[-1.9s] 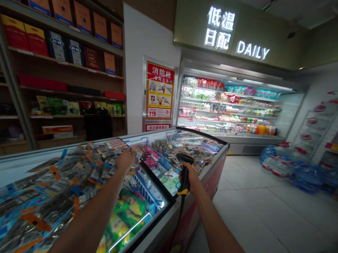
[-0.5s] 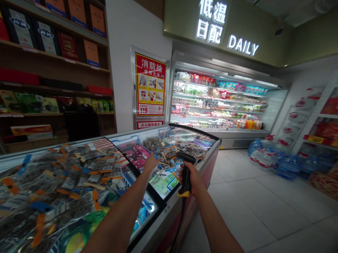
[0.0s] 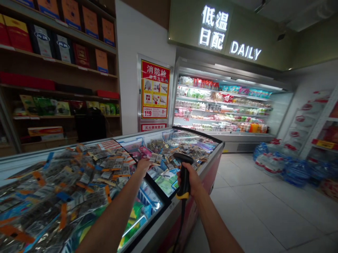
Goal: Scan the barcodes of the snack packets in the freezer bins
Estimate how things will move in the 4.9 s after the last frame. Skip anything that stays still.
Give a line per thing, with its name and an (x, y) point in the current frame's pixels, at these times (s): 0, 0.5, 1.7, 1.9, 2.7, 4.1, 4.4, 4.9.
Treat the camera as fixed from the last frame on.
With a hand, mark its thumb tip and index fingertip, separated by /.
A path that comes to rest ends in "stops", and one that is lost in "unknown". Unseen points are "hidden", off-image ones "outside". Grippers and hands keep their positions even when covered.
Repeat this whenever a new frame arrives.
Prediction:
black and yellow barcode scanner: (184, 174) (176, 173) (182, 173) (182, 172) (197, 174) (175, 175) (179, 173) (184, 173)
clear snack packet: hidden hidden hidden hidden (174, 152) (156, 155) (145, 157) (120, 165)
left hand: (152, 164)/(153, 158) (149, 163)/(150, 156) (144, 165)/(144, 161) (139, 163)/(135, 163) (174, 157)/(172, 150) (158, 162)/(156, 157) (146, 163)/(143, 159) (136, 167)/(134, 159)
right hand: (183, 163)/(180, 168) (176, 161)/(172, 166) (181, 162)/(178, 167) (182, 162)/(179, 167) (197, 163)/(193, 167) (174, 162)/(170, 168) (179, 161)/(176, 167) (184, 162)/(181, 167)

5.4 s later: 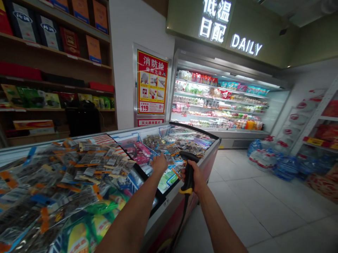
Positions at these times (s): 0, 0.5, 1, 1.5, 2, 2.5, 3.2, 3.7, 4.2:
black and yellow barcode scanner: (189, 171) (180, 170) (176, 172) (167, 171) (188, 168) (200, 171) (174, 177) (172, 171) (173, 170)
clear snack packet: (164, 157) (159, 156) (152, 156) (115, 157) hidden hidden hidden hidden hidden
clear snack packet: hidden hidden hidden hidden hidden (179, 167) (150, 153) stops
left hand: (170, 162)/(162, 155) (156, 162)/(158, 154) (147, 160)/(148, 153) (113, 161)/(111, 152) (137, 156)/(137, 148) (179, 170)/(178, 164) (148, 159)/(146, 152) (146, 161)/(147, 152) (144, 162)/(147, 153)
right hand: (188, 160)/(185, 165) (179, 159)/(176, 164) (174, 159)/(171, 165) (167, 160)/(164, 165) (188, 158)/(186, 163) (198, 160)/(196, 165) (172, 164)/(169, 170) (171, 158)/(167, 164) (172, 158)/(168, 163)

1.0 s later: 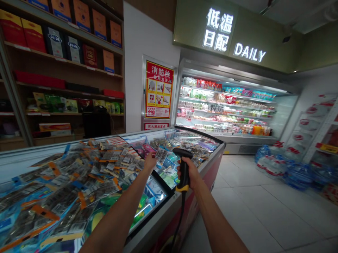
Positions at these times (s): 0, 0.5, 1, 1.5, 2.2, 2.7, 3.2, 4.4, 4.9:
black and yellow barcode scanner: (184, 169) (176, 168) (195, 166) (205, 170) (182, 173) (181, 167) (181, 167) (196, 164) (202, 167)
clear snack packet: (161, 156) (130, 155) hidden hidden hidden hidden hidden hidden hidden
clear snack packet: hidden hidden hidden (185, 167) (159, 153) (159, 154) (160, 154) (134, 153) hidden
left hand: (157, 160)/(158, 153) (128, 158)/(126, 151) (148, 155)/(148, 148) (185, 169)/(184, 165) (157, 159)/(155, 152) (155, 160)/(156, 152) (154, 161)/(156, 153) (145, 156)/(145, 155) (181, 155)/(177, 150)
right hand: (182, 157)/(179, 162) (176, 158)/(173, 163) (194, 157)/(192, 162) (204, 160)/(201, 164) (181, 162)/(178, 167) (179, 156)/(176, 161) (180, 156)/(177, 161) (196, 155)/(193, 159) (201, 157)/(197, 161)

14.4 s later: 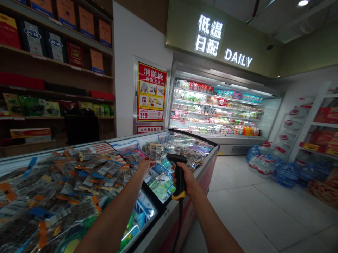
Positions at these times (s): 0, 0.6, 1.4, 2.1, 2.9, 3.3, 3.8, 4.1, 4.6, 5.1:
black and yellow barcode scanner: (179, 176) (176, 177) (181, 173) (195, 173) (185, 170) (183, 170) (180, 171) (181, 171) (181, 169) (193, 172)
clear snack packet: (155, 153) (154, 153) (140, 153) (129, 160) stops
clear snack packet: hidden hidden hidden (168, 159) (165, 156) (164, 158) (163, 160) (161, 159) (160, 160) hidden
left hand: (153, 161)/(152, 158) (151, 160)/(151, 156) (141, 159)/(142, 154) (172, 161)/(168, 157) (160, 164)/(162, 155) (158, 162)/(161, 157) (156, 163)/(161, 157) (155, 164)/(159, 157) (154, 163)/(158, 158) (154, 162)/(154, 160)
right hand: (178, 163)/(174, 169) (174, 165)/(171, 171) (179, 162)/(177, 167) (193, 163)/(190, 167) (183, 159)/(180, 164) (181, 160)/(178, 165) (178, 160)/(176, 165) (179, 160)/(175, 165) (179, 159)/(177, 163) (192, 162)/(190, 166)

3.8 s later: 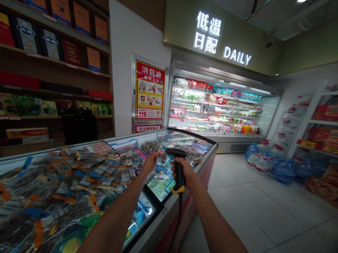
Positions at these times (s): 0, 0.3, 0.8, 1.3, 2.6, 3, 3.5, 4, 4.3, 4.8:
black and yellow barcode scanner: (178, 169) (178, 169) (179, 167) (191, 170) (184, 169) (180, 170) (179, 170) (190, 171) (195, 173) (192, 174)
clear snack packet: hidden hidden hidden hidden hidden hidden hidden hidden (175, 161) (169, 154)
left hand: (154, 161)/(159, 155) (153, 163)/(158, 156) (153, 162)/(156, 157) (152, 160)/(153, 159) (161, 165)/(161, 159) (158, 166)/(159, 159) (156, 167)/(158, 161) (147, 161)/(146, 157) (177, 166)/(172, 159) (171, 164)/(167, 154)
right hand: (176, 159)/(173, 163) (176, 158)/(173, 163) (177, 157)/(175, 161) (189, 160)/(188, 164) (182, 159)/(179, 163) (179, 160)/(176, 164) (176, 159)/(174, 163) (188, 162)/(187, 166) (193, 163)/(192, 167) (189, 163)/(187, 168)

